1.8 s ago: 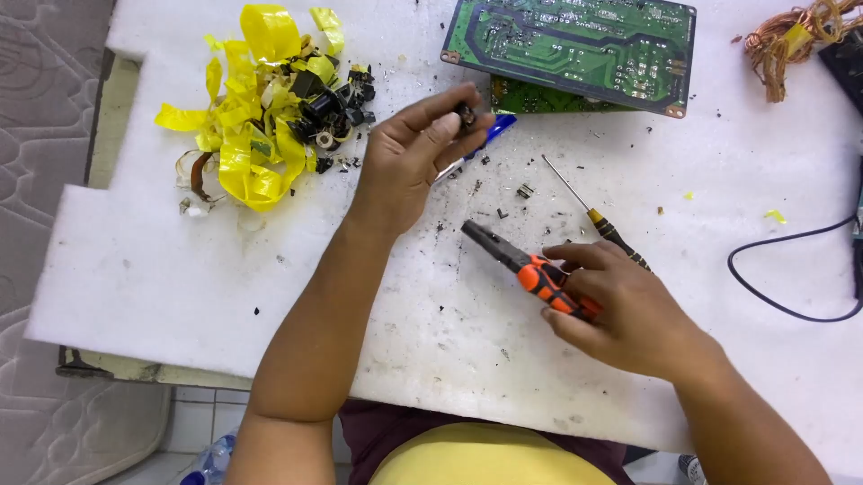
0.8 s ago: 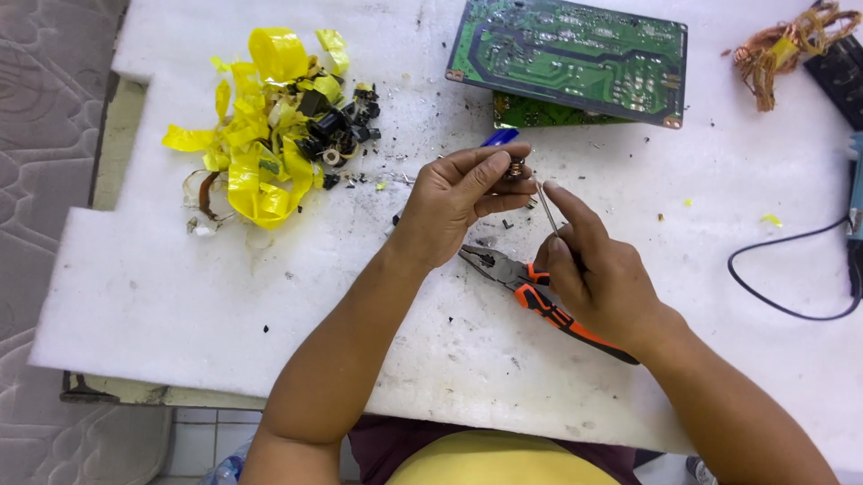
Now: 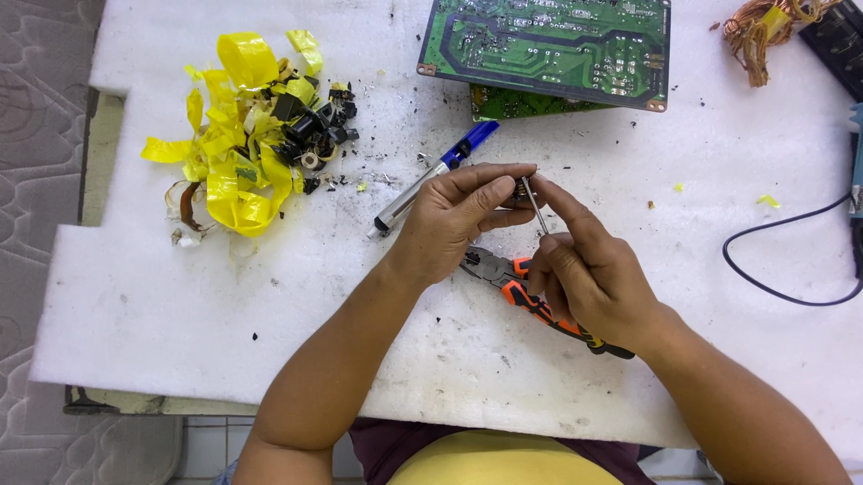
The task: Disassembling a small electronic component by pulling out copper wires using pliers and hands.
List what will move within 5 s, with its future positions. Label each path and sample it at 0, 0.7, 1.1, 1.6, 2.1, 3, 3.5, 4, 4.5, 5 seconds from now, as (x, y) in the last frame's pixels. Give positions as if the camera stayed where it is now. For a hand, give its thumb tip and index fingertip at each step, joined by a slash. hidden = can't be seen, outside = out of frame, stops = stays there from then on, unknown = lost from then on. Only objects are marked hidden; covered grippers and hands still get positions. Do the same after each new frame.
orange and black pliers: (522, 284) (522, 284) (522, 284) (522, 284) (522, 284) (522, 284) (523, 276) (548, 262) (560, 264) (558, 268)
yellow and black screwdriver: (549, 238) (560, 247) (564, 246) (555, 241) (568, 247) (572, 224) stops
small black component with copper coil: (520, 194) (520, 203) (520, 201) (533, 213) (525, 222) (470, 155) (426, 127) (462, 149) (488, 170) (489, 176)
left hand: (507, 183)/(526, 167) (512, 188)/(530, 175) (505, 195)/(528, 178) (524, 202)/(533, 186) (517, 227)/(528, 201) (456, 161)/(464, 128) (419, 139)/(426, 108) (454, 162)/(464, 131) (478, 177)/(493, 149) (481, 184)/(497, 158)
right hand: (556, 245)/(538, 182) (569, 245)/(530, 197) (568, 246)/(532, 189) (554, 237)/(537, 193) (575, 246)/(540, 217) (546, 301)/(575, 266) (555, 320)/(566, 303) (589, 301)/(545, 266) (600, 301)/(554, 257) (594, 302)/(550, 264)

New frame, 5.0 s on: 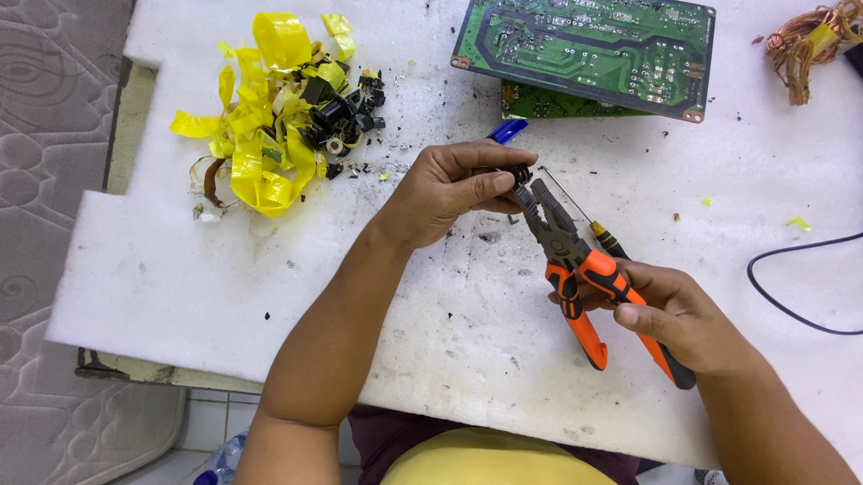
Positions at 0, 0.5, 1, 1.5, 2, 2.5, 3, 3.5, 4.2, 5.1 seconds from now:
orange and black pliers: (584, 273) (576, 281) (565, 278) (571, 283) (565, 290) (556, 303) (561, 314) (567, 312) (594, 292) (567, 306)
small black component with copper coil: (519, 175) (513, 186) (510, 179) (528, 181) (509, 200) hidden hidden hidden (498, 214) hidden
left hand: (510, 182)/(529, 157) (505, 194)/(523, 172) (501, 186)/(522, 161) (518, 169)/(543, 166) (502, 148)/(516, 181) (531, 181)/(472, 230) (534, 215)/(458, 238) (536, 208)/(469, 234) (510, 162)/(492, 218) (513, 176)/(483, 220)
right hand: (616, 311)/(572, 269) (607, 309)/(564, 284) (594, 301)/(559, 291) (582, 301)/(551, 284) (573, 312)/(553, 300) (579, 325)/(557, 315) (585, 334)/(568, 334) (592, 331)/(574, 331) (622, 319)/(581, 295) (599, 325)/(568, 334)

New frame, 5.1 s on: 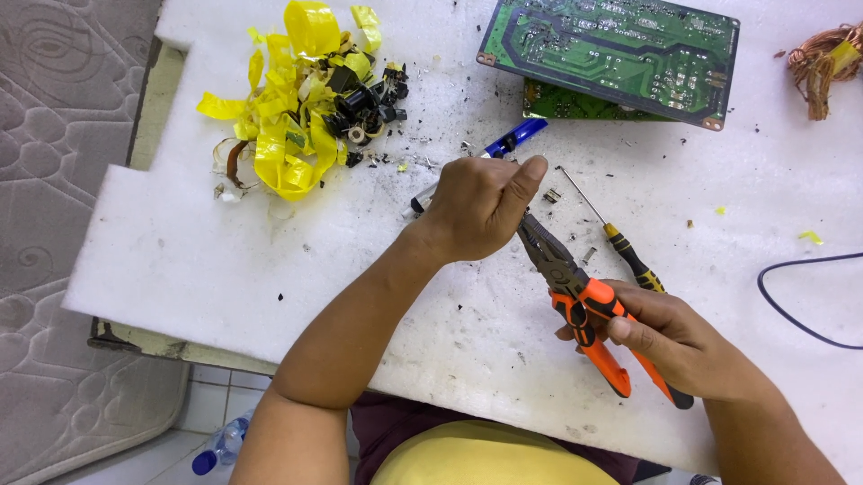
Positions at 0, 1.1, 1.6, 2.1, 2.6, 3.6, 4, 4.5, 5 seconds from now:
orange and black pliers: (583, 299) (585, 297) (592, 298) (586, 300) (590, 302) (584, 296) (584, 295) (589, 290) (594, 284)
small black component with copper coil: hidden hidden (530, 206) hidden hidden hidden hidden (529, 200) (535, 176)
left hand: (536, 170)/(502, 213) (555, 180)/(492, 230) (536, 156)/(495, 221) (539, 171)/(498, 223) (552, 201)/(504, 222) (540, 163)/(505, 219) (543, 167)/(505, 229) (532, 157)/(511, 220) (532, 149)/(547, 185)
right hand: (611, 323)/(578, 330) (595, 323)/(574, 313) (608, 316)/(578, 312) (605, 317)/(568, 317) (611, 317)/(576, 320) (597, 315)/(572, 317) (591, 317)/(578, 324) (607, 308)/(573, 305) (625, 297)/(577, 288)

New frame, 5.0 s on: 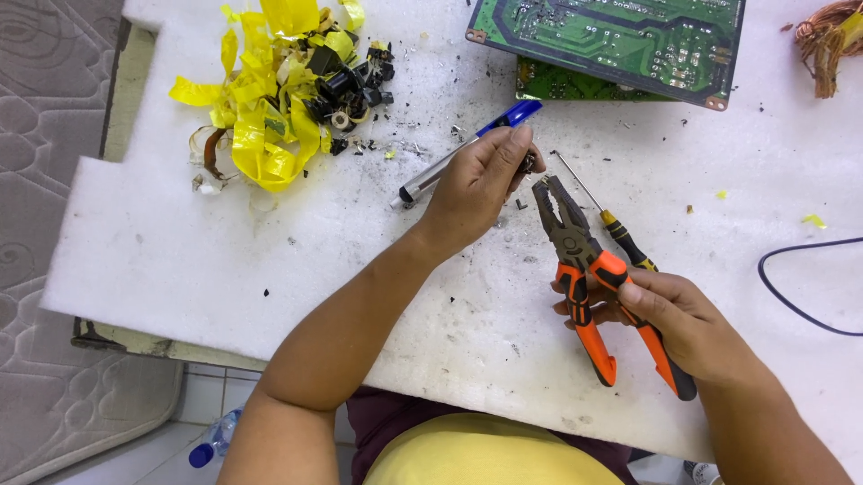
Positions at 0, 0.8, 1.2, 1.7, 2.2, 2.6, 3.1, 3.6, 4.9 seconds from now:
small black component with copper coil: (529, 163) (542, 180) (543, 179) (532, 176) (530, 187) (529, 196) (528, 207) (528, 206) (499, 169)
left hand: (524, 135)/(541, 173) (537, 173)/(561, 165) (538, 186)/(548, 166) (526, 153)/(552, 158) (540, 161)/(471, 216) (553, 166)/(491, 220) (546, 144)/(520, 217) (540, 149)/(536, 207) (502, 113)/(514, 172)
right hand: (622, 288)/(573, 279) (637, 284)/(582, 280) (633, 284)/(581, 282) (618, 292)/(582, 296) (585, 316)/(605, 319) (593, 316)/(611, 315) (601, 307)/(626, 316) (598, 304)/(627, 316) (629, 296)/(589, 270)

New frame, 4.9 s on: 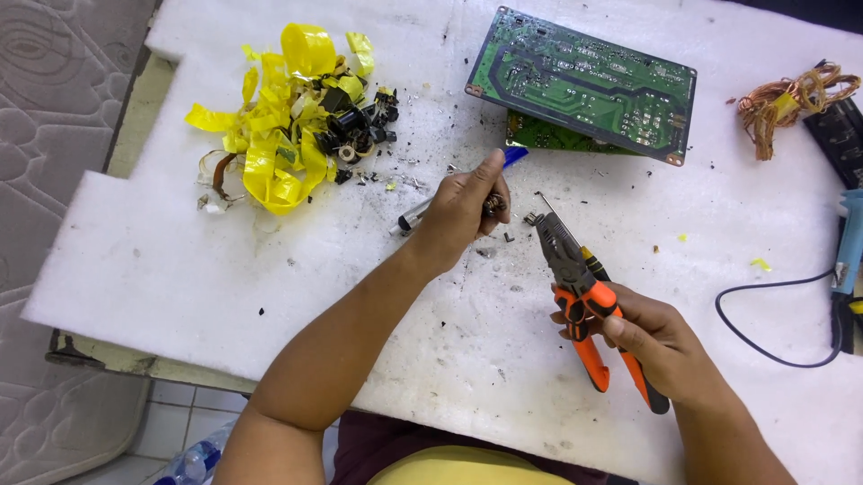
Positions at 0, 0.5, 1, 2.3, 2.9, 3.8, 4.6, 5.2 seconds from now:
orange and black pliers: (584, 298) (585, 300) (593, 303) (587, 304) (583, 322) (569, 325) (578, 316) (585, 300)
small black component with copper coil: (494, 205) (521, 208) (530, 205) (536, 212) (525, 235) hidden (522, 238) (518, 227)
left hand: (498, 157)/(507, 209) (523, 185)/(531, 196) (526, 199)/(534, 192) (529, 208)/(548, 199) (522, 230)/(541, 229) (545, 223)/(471, 253) (536, 198)/(531, 246) (531, 188)/(500, 251)
right hand: (607, 323)/(571, 300) (613, 321)/(572, 305) (628, 319)/(573, 309) (619, 314)/(570, 320) (607, 336)/(567, 339) (579, 355)/(596, 361) (582, 343)/(596, 347) (592, 328)/(584, 327)

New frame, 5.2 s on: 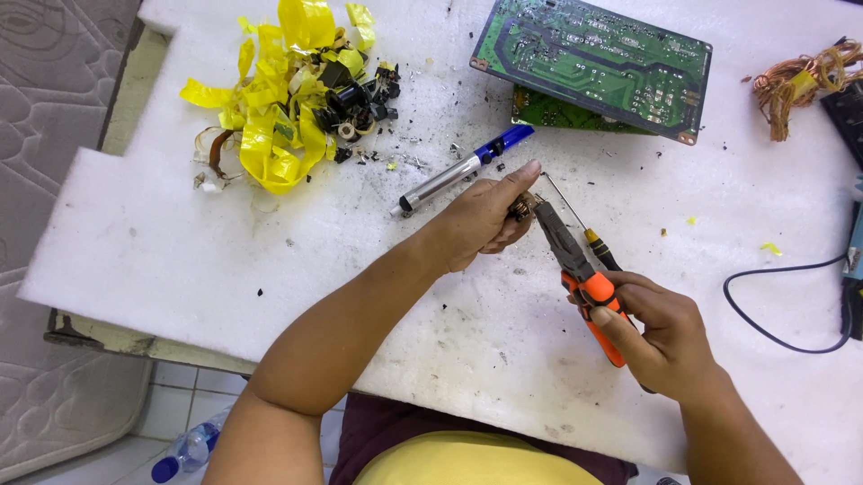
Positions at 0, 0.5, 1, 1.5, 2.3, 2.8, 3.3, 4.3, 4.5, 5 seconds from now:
orange and black pliers: (589, 283) (603, 281) (596, 288) (588, 282) (587, 289) (589, 289) (593, 295) (584, 297) stops
small black component with copper coil: (522, 207) (516, 195) (533, 192) (519, 178) (537, 202) (540, 204) (542, 208) (529, 210) stops
left hand: (536, 167)/(503, 232) (530, 162)/(522, 207) (534, 173)/(538, 192) (525, 158)/(523, 177) (542, 189)/(534, 199) (542, 195)/(541, 196) (542, 209)/(548, 201) (531, 181)/(505, 212) (538, 179)/(514, 219) (536, 174)/(488, 229)
right hand: (596, 311)/(587, 310) (626, 310)/(607, 324) (631, 303)/(580, 282) (618, 291)/(572, 275) (617, 302)/(572, 283) (620, 302)/(574, 288) (624, 309)/(575, 294) (607, 307)/(574, 325) (600, 314)/(570, 327) (593, 318)/(579, 332)

